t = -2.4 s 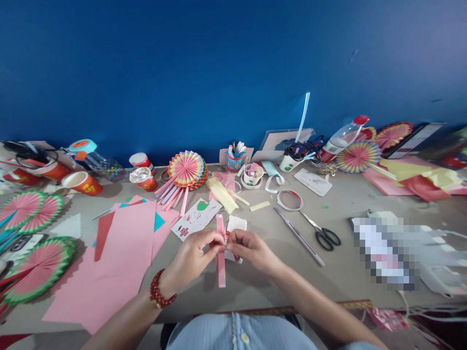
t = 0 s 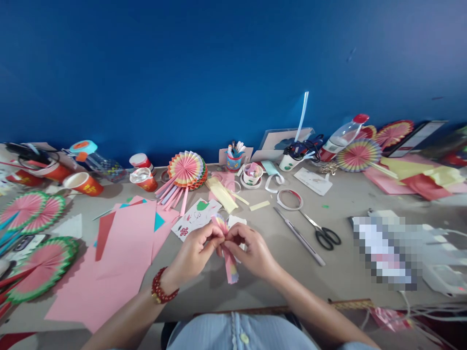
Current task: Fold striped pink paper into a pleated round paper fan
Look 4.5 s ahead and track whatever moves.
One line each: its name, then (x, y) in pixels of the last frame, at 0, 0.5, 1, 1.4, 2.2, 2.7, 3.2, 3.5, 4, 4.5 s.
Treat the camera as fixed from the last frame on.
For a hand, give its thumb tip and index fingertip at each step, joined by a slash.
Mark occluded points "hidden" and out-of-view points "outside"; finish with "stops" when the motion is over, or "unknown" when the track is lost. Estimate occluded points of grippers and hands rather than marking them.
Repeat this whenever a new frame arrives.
left hand: (222, 236)/(221, 244) (222, 234)/(221, 237) (218, 239)/(225, 236) (223, 241)/(229, 232) (220, 241)/(226, 235) (222, 237)/(225, 240) (222, 237)/(224, 241) (220, 233)/(221, 240) (218, 234)/(219, 240) (222, 241)/(226, 243)
right hand: (227, 241)/(229, 243) (229, 237)/(233, 243) (231, 235)/(234, 240) (232, 235)/(233, 240) (229, 234)/(232, 238) (229, 233)/(230, 238) (228, 232)/(231, 236) (231, 231)/(233, 236) (234, 233)/(235, 240) (232, 235)/(232, 239)

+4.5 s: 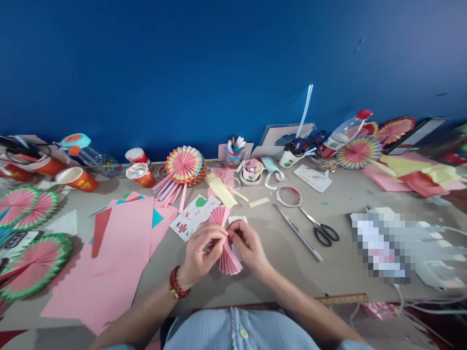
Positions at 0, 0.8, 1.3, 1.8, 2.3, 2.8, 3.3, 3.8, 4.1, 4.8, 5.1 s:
left hand: (221, 238)/(225, 241) (219, 230)/(220, 232) (222, 232)/(223, 234) (221, 236)/(223, 238) (221, 235)/(222, 237) (220, 230)/(221, 236) (220, 229)/(221, 235) (221, 231)/(224, 236) (222, 230)/(225, 235) (223, 236)/(222, 227) (221, 238)/(224, 231)

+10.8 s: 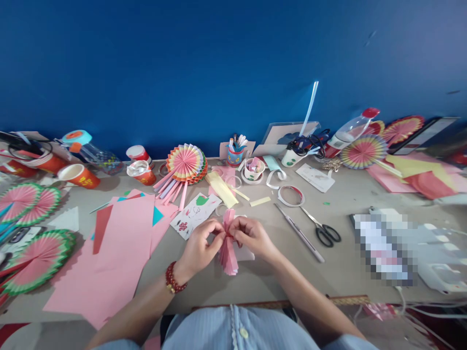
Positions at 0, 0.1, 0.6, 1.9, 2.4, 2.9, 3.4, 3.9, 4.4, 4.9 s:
left hand: (222, 232)/(224, 238) (222, 233)/(224, 238) (223, 234)/(224, 238) (221, 238)/(222, 240) (221, 245)/(221, 244) (220, 245)/(221, 244) (212, 242)/(212, 246) (209, 242)/(208, 246) (216, 237)/(216, 240) (226, 231)/(222, 234)
right hand: (233, 234)/(233, 235) (233, 233)/(233, 235) (235, 236)/(234, 236) (233, 239)/(235, 240) (232, 244)/(234, 244) (232, 242)/(234, 245) (237, 238)/(238, 244) (238, 237)/(238, 242) (239, 236)/(237, 239) (238, 231)/(230, 233)

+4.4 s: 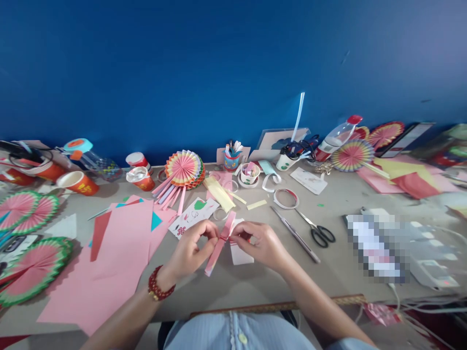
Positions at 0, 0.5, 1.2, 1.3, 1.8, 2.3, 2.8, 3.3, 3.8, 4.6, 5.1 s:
black-handled scissors: (316, 229) (316, 229) (316, 229) (316, 229) (316, 229) (316, 229) (316, 229) (316, 229) (316, 229) (315, 228) (328, 238)
left hand: (213, 238)/(214, 241) (223, 232)/(220, 235) (220, 226)/(219, 224) (220, 226)/(219, 226) (218, 225)/(217, 226) (221, 227)/(223, 228) (219, 234)/(223, 228) (221, 236)/(224, 231) (218, 232)/(221, 233) (215, 230)/(216, 233) (213, 228)/(216, 232)
right hand: (236, 236)/(234, 240) (235, 232)/(227, 234) (226, 217)/(222, 223) (224, 217)/(220, 223) (227, 232)/(225, 229) (225, 233)/(226, 238) (225, 227)/(224, 233) (229, 228)/(226, 232) (228, 231)/(224, 234) (325, 237)/(326, 234) (331, 248)/(330, 248)

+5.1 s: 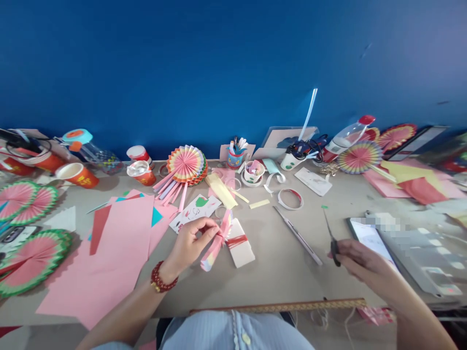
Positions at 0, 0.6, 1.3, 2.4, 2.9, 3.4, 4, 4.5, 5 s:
pleated pink striped paper: (218, 240) (213, 236) (215, 239) (223, 243) (242, 236) (242, 236) (242, 236) (242, 236) (242, 215)
black-handled scissors: (332, 241) (257, 251) (250, 245) (245, 246) (264, 236) (303, 248) (296, 250) (303, 261) (303, 261)
white card wound with red thread: (239, 242) (239, 242) (239, 242) (239, 242) (239, 242) (239, 242) (239, 242) (239, 242) (280, 221)
left hand: (215, 227)/(218, 232) (214, 224)/(214, 229) (219, 227)/(221, 229) (227, 231)/(229, 236) (218, 221)/(217, 226) (254, 186)/(252, 189) (258, 201)/(257, 197) (250, 216)/(260, 199) (236, 227)/(241, 199)
right hand: (334, 251)/(333, 251) (272, 261)/(272, 254) (262, 252)/(263, 246) (252, 253)/(255, 244) (268, 243)/(269, 237) (302, 252)/(312, 260) (299, 256)/(302, 256) (273, 236)/(256, 215) (276, 216)/(263, 201)

